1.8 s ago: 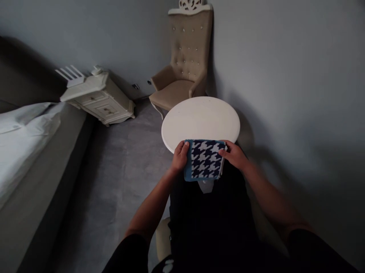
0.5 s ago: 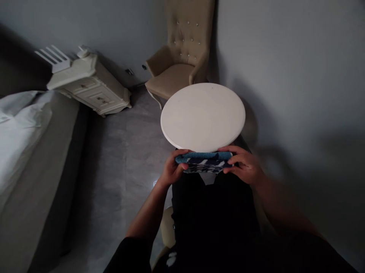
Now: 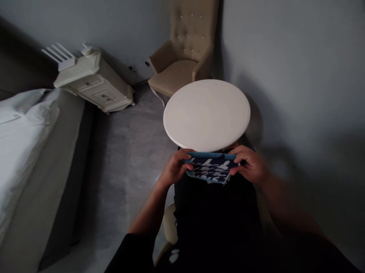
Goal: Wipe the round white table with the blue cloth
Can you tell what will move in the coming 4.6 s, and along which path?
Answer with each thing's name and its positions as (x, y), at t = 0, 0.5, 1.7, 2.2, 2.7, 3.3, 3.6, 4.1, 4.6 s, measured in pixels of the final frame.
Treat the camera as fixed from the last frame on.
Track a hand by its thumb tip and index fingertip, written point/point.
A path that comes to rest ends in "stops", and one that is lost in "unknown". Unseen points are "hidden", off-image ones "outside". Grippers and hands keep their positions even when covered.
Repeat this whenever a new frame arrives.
folded blue patterned cloth: (210, 166) (207, 163) (224, 123) (239, 106) (236, 96) (225, 109) (220, 82) (217, 118) (213, 108)
left hand: (191, 168)/(189, 158) (192, 155)/(187, 150) (188, 155)/(189, 153) (178, 147)/(176, 149) (179, 146)/(177, 151) (180, 144)/(177, 150) (177, 144)/(175, 150) stops
right hand: (228, 173)/(233, 164) (223, 165)/(223, 150) (208, 123)/(213, 114) (227, 103)/(229, 96) (224, 94)/(229, 87) (214, 109)/(215, 102) (209, 80)/(214, 75) (206, 121)/(208, 112) (203, 109)/(204, 101)

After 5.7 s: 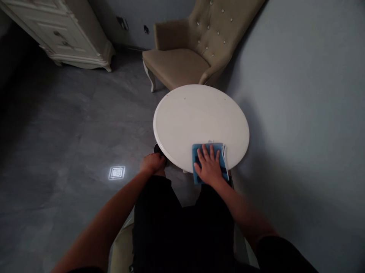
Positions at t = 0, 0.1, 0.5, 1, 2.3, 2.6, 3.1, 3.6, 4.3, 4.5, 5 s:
folded blue patterned cloth: (209, 163) (208, 165) (216, 115) (215, 99) (208, 92) (205, 108) (191, 154) (200, 95) (193, 147) (190, 153) (193, 92)
left hand: (165, 155)/(162, 159) (165, 156)/(161, 159) (163, 153)/(160, 159) (160, 151)/(158, 158) (161, 151)/(159, 156) (162, 153)/(160, 158) (162, 155)/(159, 161) (157, 153)/(158, 157) (159, 155)/(158, 161) (159, 156)/(157, 161) (156, 153)/(155, 157)
right hand: (195, 163)/(197, 146) (193, 168)/(196, 151) (206, 110)/(209, 103) (205, 92)/(210, 87) (201, 82)/(207, 83) (194, 103)/(199, 97) (175, 157)/(176, 139) (189, 89)/(194, 83) (178, 148)/(180, 134) (175, 156)/(176, 142) (181, 85)/(185, 81)

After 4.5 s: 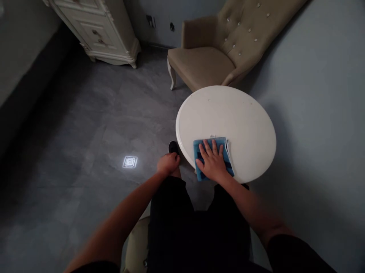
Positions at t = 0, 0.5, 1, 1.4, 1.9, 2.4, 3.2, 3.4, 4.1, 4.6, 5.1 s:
folded blue patterned cloth: (213, 159) (218, 93) (214, 125) (205, 154) (204, 95) (190, 147) (195, 97) (217, 90) (273, 136) (247, 181) (189, 142)
right hand: (197, 160)/(199, 145) (208, 86)/(212, 81) (200, 122)/(204, 112) (189, 156)/(189, 141) (193, 87)/(197, 83) (175, 153)/(171, 140) (182, 93)/(183, 94) (208, 80)/(208, 82) (274, 126)/(280, 124) (234, 179)/(236, 167) (173, 147)/(171, 136)

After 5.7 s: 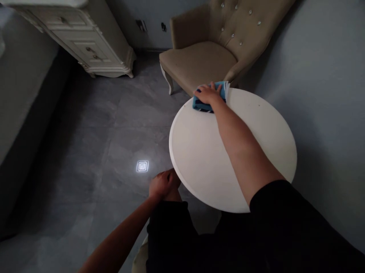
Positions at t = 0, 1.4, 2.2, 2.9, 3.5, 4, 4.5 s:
folded blue patterned cloth: (210, 97) (242, 219) (186, 114) (277, 121) (269, 193) (228, 201) (200, 129)
left hand: (172, 174)/(172, 177) (179, 180)/(178, 182) (170, 176)/(169, 182) (175, 174)/(174, 179) (179, 178)/(177, 181) (175, 179)/(174, 181) (175, 175)/(174, 180)
right hand: (193, 91)/(198, 89) (221, 214)/(224, 196) (168, 114)/(172, 112) (272, 106)/(273, 101) (247, 190)/(249, 171) (209, 208)/(209, 184) (184, 131)/(192, 114)

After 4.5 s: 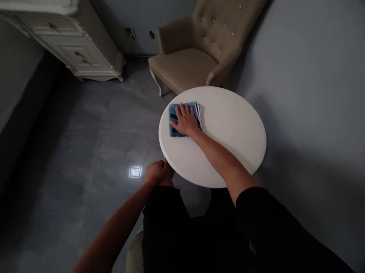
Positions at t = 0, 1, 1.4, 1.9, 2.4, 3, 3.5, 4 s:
folded blue patterned cloth: (185, 119) (206, 158) (186, 122) (240, 147) (204, 157) (212, 163) (213, 166) (215, 163)
left hand: (165, 163)/(165, 168) (165, 164)/(165, 169) (164, 163)/(164, 168) (167, 163)/(167, 167) (173, 164)/(172, 165) (177, 171)/(177, 171) (177, 173)/(177, 172) (178, 171)/(177, 168)
right hand: (170, 121)/(177, 107) (191, 162)/(196, 143) (172, 122)/(182, 109) (226, 141)/(238, 132) (191, 156)/(201, 141) (195, 167)/(206, 151) (201, 178)/(195, 166) (199, 168)/(204, 151)

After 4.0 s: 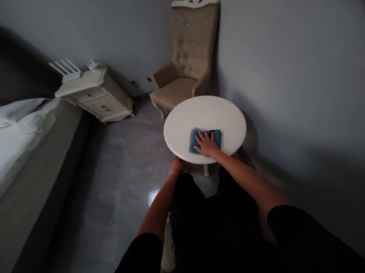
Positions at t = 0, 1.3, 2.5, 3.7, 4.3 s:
folded blue patterned cloth: (205, 142) (194, 146) (239, 139) (239, 129) (179, 133)
right hand: (194, 147)/(196, 136) (181, 151)/(179, 143) (227, 140)/(227, 132) (227, 125)/(231, 119) (168, 134)/(170, 126)

